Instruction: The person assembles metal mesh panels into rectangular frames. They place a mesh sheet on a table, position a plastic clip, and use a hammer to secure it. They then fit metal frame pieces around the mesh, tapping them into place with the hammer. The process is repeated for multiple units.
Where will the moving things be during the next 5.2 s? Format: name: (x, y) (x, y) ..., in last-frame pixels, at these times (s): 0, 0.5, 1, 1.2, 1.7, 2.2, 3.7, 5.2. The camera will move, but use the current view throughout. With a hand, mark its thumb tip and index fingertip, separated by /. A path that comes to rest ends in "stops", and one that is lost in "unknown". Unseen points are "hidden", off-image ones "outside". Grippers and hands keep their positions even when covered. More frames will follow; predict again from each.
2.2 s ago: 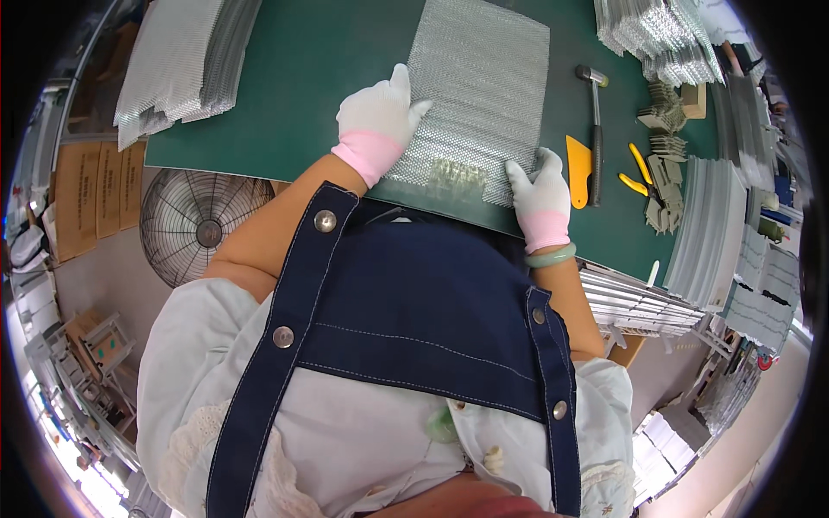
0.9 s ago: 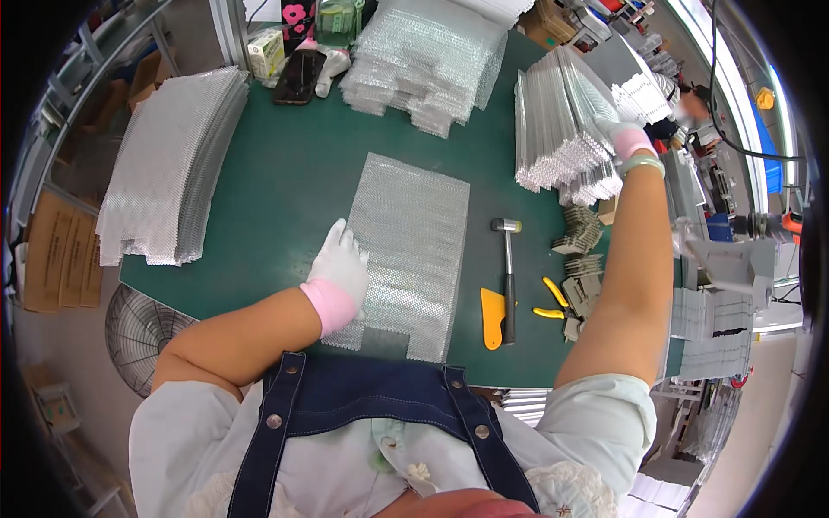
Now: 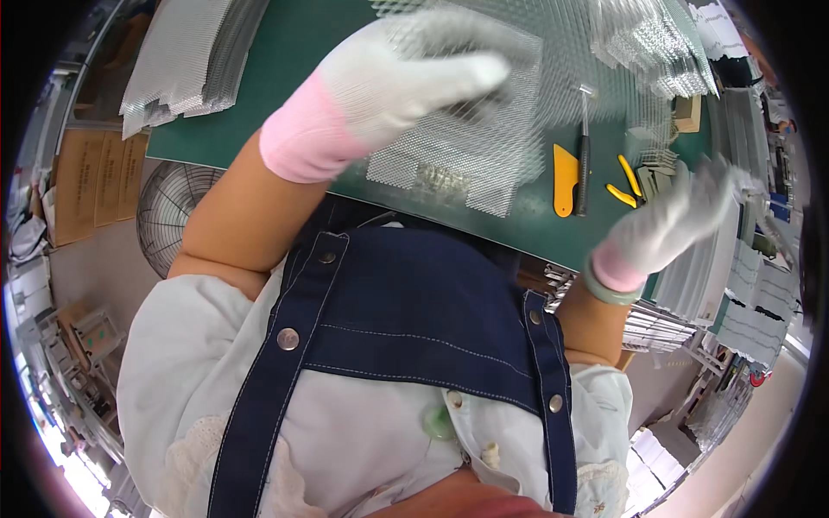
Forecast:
silver metal mesh sheet: (544, 71) (472, 107) (465, 107) (467, 105) (467, 114) (465, 108) (456, 136) (442, 153)
gray-green plastic clip: hidden hidden hidden hidden hidden hidden (631, 235) (435, 219)
left hand: (505, 79)/(507, 63) (429, 126)/(388, 90) (432, 117)/(388, 96) (433, 117)/(388, 101) (434, 126)/(389, 95) (422, 167)/(410, 140) (383, 183)/(396, 197) (390, 192)/(395, 193)
right hand: (651, 165)/(689, 134) (497, 169)/(537, 154) (500, 161)/(535, 149) (500, 160)/(534, 149) (493, 163)/(529, 148) (475, 184)/(502, 180) (638, 236)/(640, 231) (450, 233)/(441, 218)

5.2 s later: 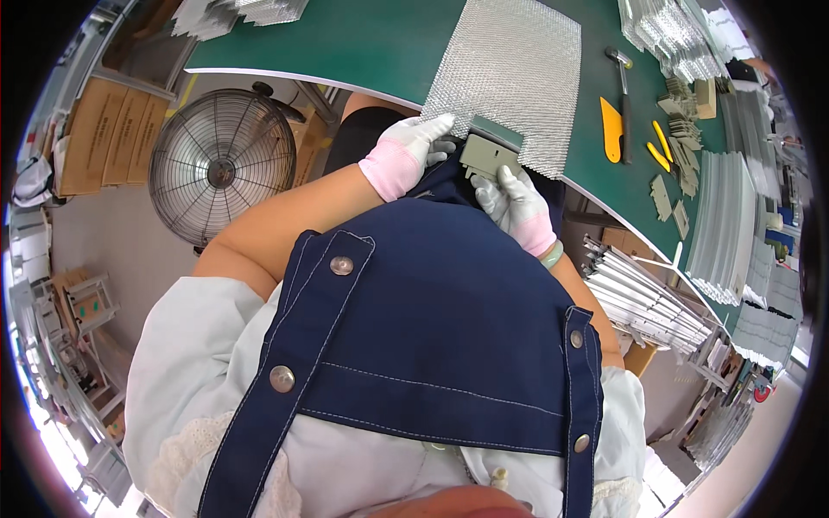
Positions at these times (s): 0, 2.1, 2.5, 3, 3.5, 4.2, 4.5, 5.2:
silver metal mesh sheet: (506, 78) (515, 74) (515, 83) (518, 79) (511, 93) (516, 74) (515, 67) (532, 55)
gray-green plastic clip: (490, 155) (493, 149) (495, 154) (500, 154) (504, 173) (503, 162) (493, 151) (473, 98)
left hand: (449, 116)/(451, 125) (471, 141)/(467, 161) (503, 108)/(530, 90) (515, 125)/(534, 91) (501, 131)/(528, 108) (490, 34)/(457, 20) (476, 23)/(482, 14) (502, 50)/(507, 18)
right hand: (506, 168)/(494, 158) (535, 162)/(512, 162) (491, 146)/(467, 160) (499, 141)/(471, 153) (504, 164)/(480, 174) (574, 129)/(582, 132) (559, 101)/(575, 102) (609, 291)/(609, 304)

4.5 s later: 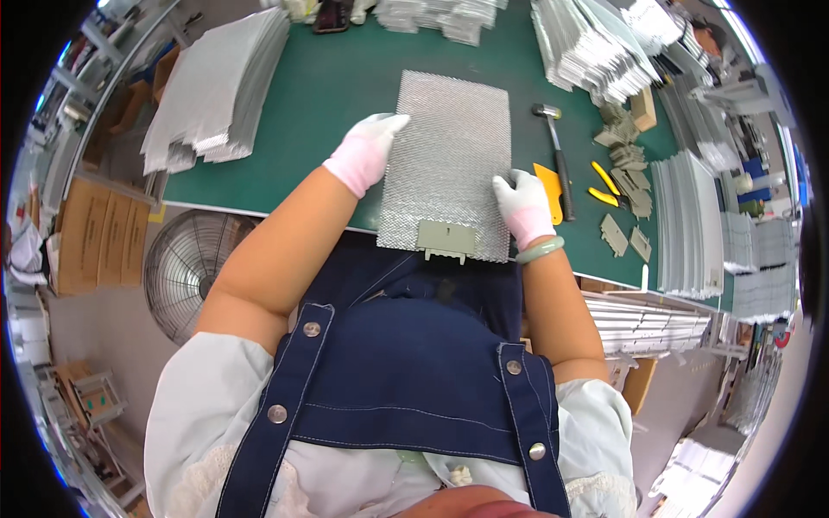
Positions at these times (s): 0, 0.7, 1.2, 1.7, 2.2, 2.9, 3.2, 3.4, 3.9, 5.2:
silver metal mesh sheet: (448, 162) (463, 140) (457, 140) (457, 140) (457, 140) (457, 140) (457, 140) (457, 140) (457, 140) (443, 184)
gray-green plastic clip: (447, 238) (421, 190) (460, 198) (460, 198) (460, 198) (460, 198) (460, 198) (460, 198) (460, 198) (435, 249)
bendable metal frame strip: hidden hidden (600, 334) (618, 342) (525, 259) (438, 321) (451, 267) (444, 278) (428, 305) (424, 297)
left hand: (404, 128)/(409, 115) (436, 141)/(435, 106) (454, 191)/(475, 150) (489, 278)/(520, 248) (297, 114)/(326, 102) (409, 214)/(412, 192) (405, 171)/(402, 162) (390, 188)/(382, 189) (374, 231)/(377, 238) (378, 234)/(385, 221)
right hand: (496, 178)/(513, 171) (589, 328)/(592, 340) (581, 324)/(579, 330) (599, 329)/(593, 325) (611, 320)/(617, 304) (541, 284)/(582, 233) (528, 207)/(555, 166) (515, 214)/(531, 186) (494, 263)/(507, 254) (493, 255)/(490, 253)

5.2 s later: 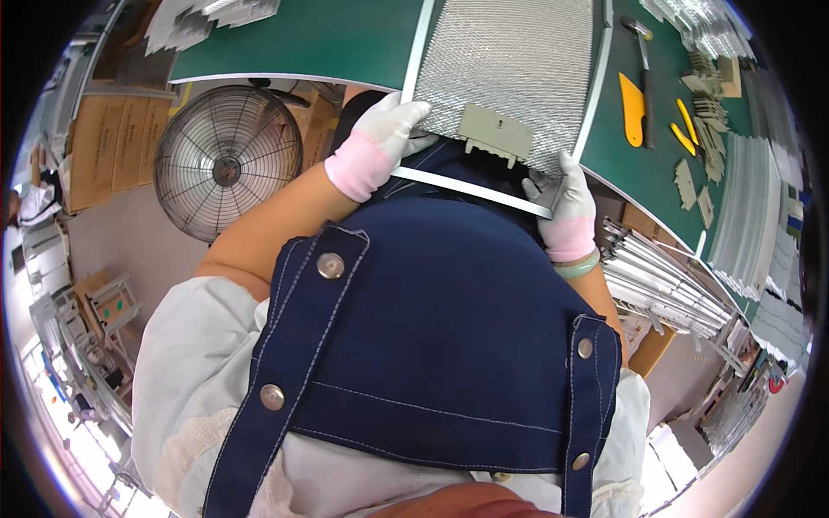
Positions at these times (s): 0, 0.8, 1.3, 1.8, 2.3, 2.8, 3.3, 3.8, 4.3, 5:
silver metal mesh sheet: (510, 67) (501, 87) (504, 91) (504, 97) (515, 91) (510, 79) (541, 43) (581, 61) (553, 163) (560, 182)
gray-green plastic clip: (495, 133) (489, 155) (487, 149) (493, 155) (491, 181) (479, 195) (486, 185) (662, 246) (667, 288) (663, 282)
bendable metal frame strip: (471, 189) (474, 184) (479, 173) (482, 176) (478, 203) (469, 218) (474, 206) (663, 262) (679, 301) (678, 290)
left hand: (426, 105)/(436, 93) (419, 110)/(427, 107) (439, 108)/(451, 108) (445, 105)/(452, 111) (438, 118)/(445, 126) (434, 26)/(432, 31) outside outside (659, 162)/(690, 130) (669, 161)/(658, 134)
right hand: (560, 158)/(556, 155) (555, 164)/(546, 152) (547, 159)/(534, 150) (557, 163)/(547, 158) (577, 164)/(560, 158) (571, 169)/(559, 151) (583, 181)/(581, 144) (707, 184)/(689, 152) (681, 197)/(672, 179) (716, 258)/(711, 272)

